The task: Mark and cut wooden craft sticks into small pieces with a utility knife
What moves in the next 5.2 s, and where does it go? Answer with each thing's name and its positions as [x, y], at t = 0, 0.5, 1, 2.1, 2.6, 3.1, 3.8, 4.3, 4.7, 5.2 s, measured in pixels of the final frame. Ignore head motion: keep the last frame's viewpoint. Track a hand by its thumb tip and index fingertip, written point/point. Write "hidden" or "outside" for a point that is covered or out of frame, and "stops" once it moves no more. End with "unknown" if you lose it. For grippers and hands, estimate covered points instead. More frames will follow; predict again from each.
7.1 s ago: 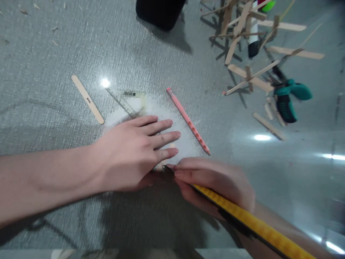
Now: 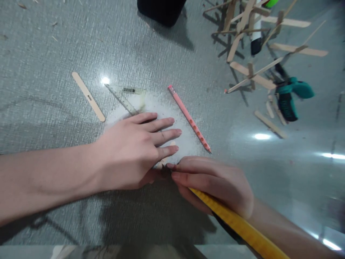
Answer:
yellow utility knife: [224, 215] [233, 211] [236, 213] [241, 213] [236, 216] [232, 218] [252, 210] [254, 212] [253, 214] [248, 212]
left hand: [160, 169]/[175, 151] [159, 169]/[174, 151] [157, 172]/[176, 151] [157, 153]/[153, 166] [157, 153]/[153, 165] [154, 153]/[158, 167] [159, 153]/[160, 164] [162, 156]/[159, 167] stops
right hand: [178, 180]/[170, 184] [177, 177]/[172, 181] [179, 178]/[172, 182] [183, 177]/[181, 181] [181, 180]/[176, 186] [181, 180]/[184, 196] [184, 180]/[182, 184] [181, 184]/[180, 187] [182, 186]/[176, 188] [179, 187]/[174, 187]

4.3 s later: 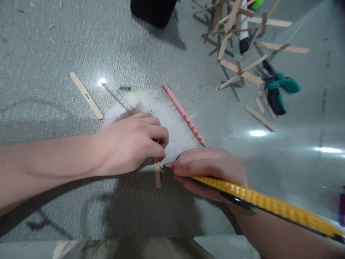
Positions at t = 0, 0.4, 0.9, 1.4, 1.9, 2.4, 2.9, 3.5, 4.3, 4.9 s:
yellow utility knife: [243, 195] [241, 196] [237, 195] [236, 196] [232, 198] [227, 204] [231, 195] [230, 202] [226, 204] [206, 200]
wooden craft stick: [157, 163] [157, 164] [156, 164] [155, 169] [155, 169] [153, 173] [154, 173] [154, 174] [181, 142] [162, 143]
left hand: [159, 150]/[156, 161] [160, 153]/[157, 163] [159, 152]/[157, 162] [164, 157]/[158, 165] [162, 158]/[156, 168] [162, 158]/[152, 166] [157, 158]/[149, 168] [157, 159]/[148, 168] [170, 159]/[160, 153] [153, 159]/[151, 161]
right hand: [178, 176]/[176, 178] [178, 178]/[172, 179] [176, 179]/[171, 178] [175, 180]/[171, 181] [176, 185]/[169, 185] [170, 185]/[162, 187] [172, 186]/[166, 187] [171, 187]/[162, 187] [186, 173]/[175, 163] [177, 168]/[173, 173]

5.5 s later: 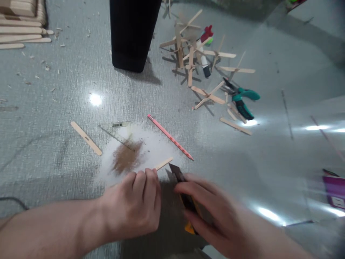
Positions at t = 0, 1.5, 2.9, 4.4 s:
yellow utility knife: [187, 199] [174, 192] [178, 192] [174, 189]
left hand: [157, 188]/[159, 174] [153, 181]/[157, 169] [160, 182]/[160, 173] [156, 181]/[159, 170]
right hand: [194, 199]/[176, 197] [182, 206]/[166, 183] [177, 199]/[163, 187] [177, 204]/[163, 188]

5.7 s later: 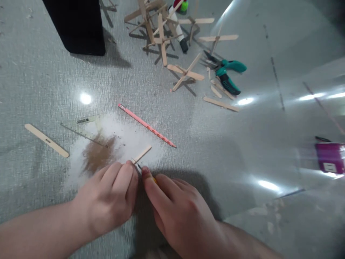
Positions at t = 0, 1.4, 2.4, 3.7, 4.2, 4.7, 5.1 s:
yellow utility knife: [154, 181] [159, 188] [161, 185] [158, 180] [160, 185] [156, 181] [158, 179]
left hand: [135, 174]/[136, 175] [131, 170]/[134, 164] [135, 171]/[133, 176] [133, 172]/[131, 178] [134, 173]/[135, 178] [131, 172]/[132, 177] [132, 173]/[134, 175]
right hand: [154, 192]/[141, 180] [170, 197]/[149, 172] [159, 193]/[147, 181] [161, 190]/[143, 172] [160, 190]/[145, 175] [156, 188]/[143, 173] [160, 186]/[144, 172]

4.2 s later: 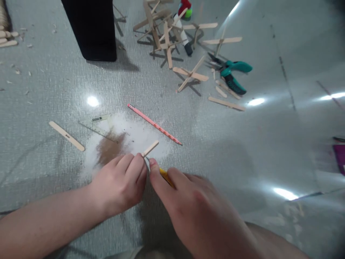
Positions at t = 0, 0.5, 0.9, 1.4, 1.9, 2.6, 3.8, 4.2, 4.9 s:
yellow utility knife: [167, 177] [163, 174] [165, 172] [165, 170] [163, 175] [172, 185] [178, 176] [170, 176] [159, 167]
wooden craft stick: [144, 155] [145, 153] [144, 153] [144, 153] [144, 154] [146, 160] [146, 146] stops
left hand: [143, 166]/[143, 171] [140, 165]/[140, 170] [141, 166]/[142, 168] [142, 167]/[141, 170] [139, 166]/[141, 169] [136, 168]/[143, 170] [141, 149]/[140, 152] [140, 152]/[140, 154] [140, 152]/[143, 157]
right hand: [167, 181]/[153, 168] [164, 180]/[150, 167] [167, 178]/[151, 166] [168, 178]/[150, 165] [167, 178]/[151, 163] [172, 184]/[160, 169] [175, 174]/[166, 154] [170, 178]/[156, 151] [167, 178]/[152, 152]

